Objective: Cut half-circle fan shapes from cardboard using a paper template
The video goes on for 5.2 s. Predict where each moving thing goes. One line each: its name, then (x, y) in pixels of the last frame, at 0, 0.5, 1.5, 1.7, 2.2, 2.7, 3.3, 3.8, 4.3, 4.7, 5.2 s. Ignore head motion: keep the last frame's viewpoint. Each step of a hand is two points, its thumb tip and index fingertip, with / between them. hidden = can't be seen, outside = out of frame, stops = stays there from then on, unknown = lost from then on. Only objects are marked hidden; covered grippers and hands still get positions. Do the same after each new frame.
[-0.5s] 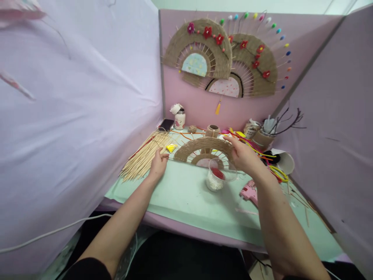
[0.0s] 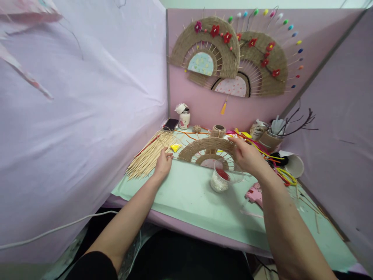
woven twine fan with red tassel: (210, 149) (211, 148) (213, 147) (213, 147) (211, 146) (226, 142) (290, 153) (323, 154) (250, 97) (226, 78) (219, 84)
clear plastic cup of white beads: (220, 177) (220, 177) (220, 177) (220, 177) (222, 176) (168, 170) (164, 158) (171, 166) stops
left hand: (170, 157)/(168, 147) (170, 157)/(168, 147) (166, 149)/(167, 153) (169, 148)/(171, 158) (235, 188)/(215, 153) (178, 175)/(155, 151) (176, 164)/(155, 143) (237, 163)/(247, 161) (229, 125)/(230, 124) (211, 106)/(211, 103) (204, 108)/(205, 105)
right hand: (236, 148)/(227, 138) (235, 147)/(226, 138) (237, 142)/(234, 140) (231, 138)/(228, 140) (229, 137)/(227, 142) (256, 125)/(253, 132) (342, 67)/(333, 88) unknown

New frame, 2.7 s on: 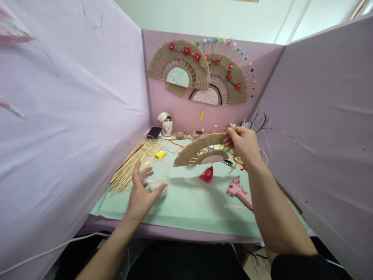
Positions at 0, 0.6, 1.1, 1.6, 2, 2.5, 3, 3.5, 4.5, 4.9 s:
woven twine fan with red tassel: (205, 146) (250, 150) (267, 148) (217, 109) (197, 93) (193, 98) (202, 101) (212, 99) (203, 115) (196, 116)
clear plastic cup of white beads: (154, 179) (149, 167) (155, 172) stops
left hand: (164, 182)/(139, 161) (162, 171)/(138, 154) (212, 163)/(221, 160) (204, 132)/(205, 130) (188, 116)/(188, 114) (183, 118)/(184, 115) (194, 122)/(194, 118) (200, 148)/(199, 139) (191, 135)/(193, 132) (191, 134)/(190, 131)
right hand: (226, 129)/(225, 136) (269, 88)/(267, 102) unknown

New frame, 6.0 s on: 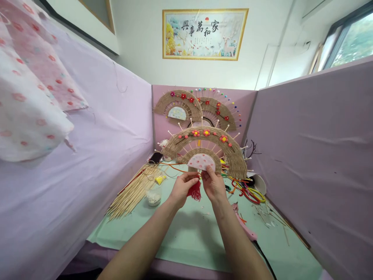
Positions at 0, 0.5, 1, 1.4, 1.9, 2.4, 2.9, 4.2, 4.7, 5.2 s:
woven twine fan with red tassel: (203, 146) (215, 140) (211, 139) (208, 143) (218, 140) (228, 114) (171, 89) (190, 87) (158, 89) (135, 92)
left hand: (200, 177)/(197, 174) (199, 190)/(197, 189) (206, 178)/(202, 172) (204, 189)/(203, 196) (199, 194)/(201, 193) (196, 200)/(199, 200) (179, 179)/(181, 176) unknown
right hand: (206, 165)/(209, 164) (216, 158)/(220, 159) (214, 159)/(218, 159) (213, 160)/(215, 161) (221, 158)/(224, 159) (229, 132)/(231, 134) (178, 103)/(179, 105) (196, 99)/(197, 102) (165, 100)/(166, 102) (143, 101)/(146, 104)

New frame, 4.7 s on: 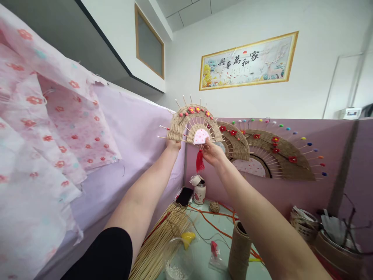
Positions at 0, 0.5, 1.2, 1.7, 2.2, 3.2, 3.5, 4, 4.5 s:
woven twine fan with red tassel: (197, 125) (173, 128) (172, 133) (171, 133) (168, 139) (169, 141) (170, 141) stops
right hand: (203, 136)/(206, 139) (180, 136)/(182, 139) (178, 143)/(180, 145) (177, 142)/(179, 145) (173, 148)/(175, 149) (173, 152)/(173, 157) (173, 159)/(173, 160) (198, 159)/(188, 161) outside/(289, 250)

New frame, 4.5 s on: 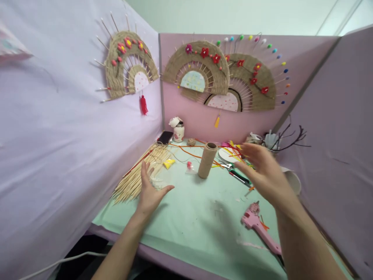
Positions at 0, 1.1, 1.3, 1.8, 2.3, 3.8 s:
clear plastic cup of white beads: (159, 177) (183, 169) (183, 168) (193, 137) (210, 136) (215, 136)
spool of jute twine: (207, 160) (200, 129) stops
left hand: (172, 185)/(143, 162) (189, 170)/(172, 151) (189, 167)/(172, 150) (201, 140)/(185, 123) (216, 134)/(206, 123) (218, 138)/(210, 126)
right hand: (233, 162)/(238, 147) (198, 127)/(201, 122) (198, 129)/(202, 124) (217, 132)/(220, 124) (263, 149)/(260, 143) (217, 156)/(216, 150)

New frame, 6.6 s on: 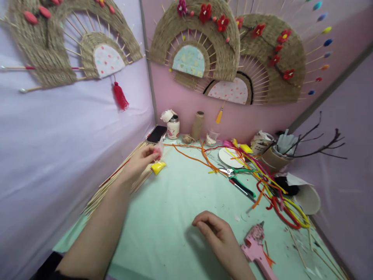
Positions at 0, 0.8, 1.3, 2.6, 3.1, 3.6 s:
small clear bag of pink-red clay: (157, 152) (199, 200) (197, 203) (196, 196) hidden hidden
small bag of yellow clay: (158, 166) (158, 166) (158, 166) (162, 164) (182, 208) (178, 232)
left hand: (165, 155)/(165, 157) (197, 202)/(198, 198) (198, 202)/(198, 205) (166, 167)/(164, 155) (194, 206)/(189, 182) (186, 203)/(187, 201)
right hand: (198, 220)/(195, 224) (205, 198)/(202, 201) (202, 202)/(199, 206) (208, 194)/(211, 186) (195, 200)/(193, 198) (196, 208)/(194, 209)

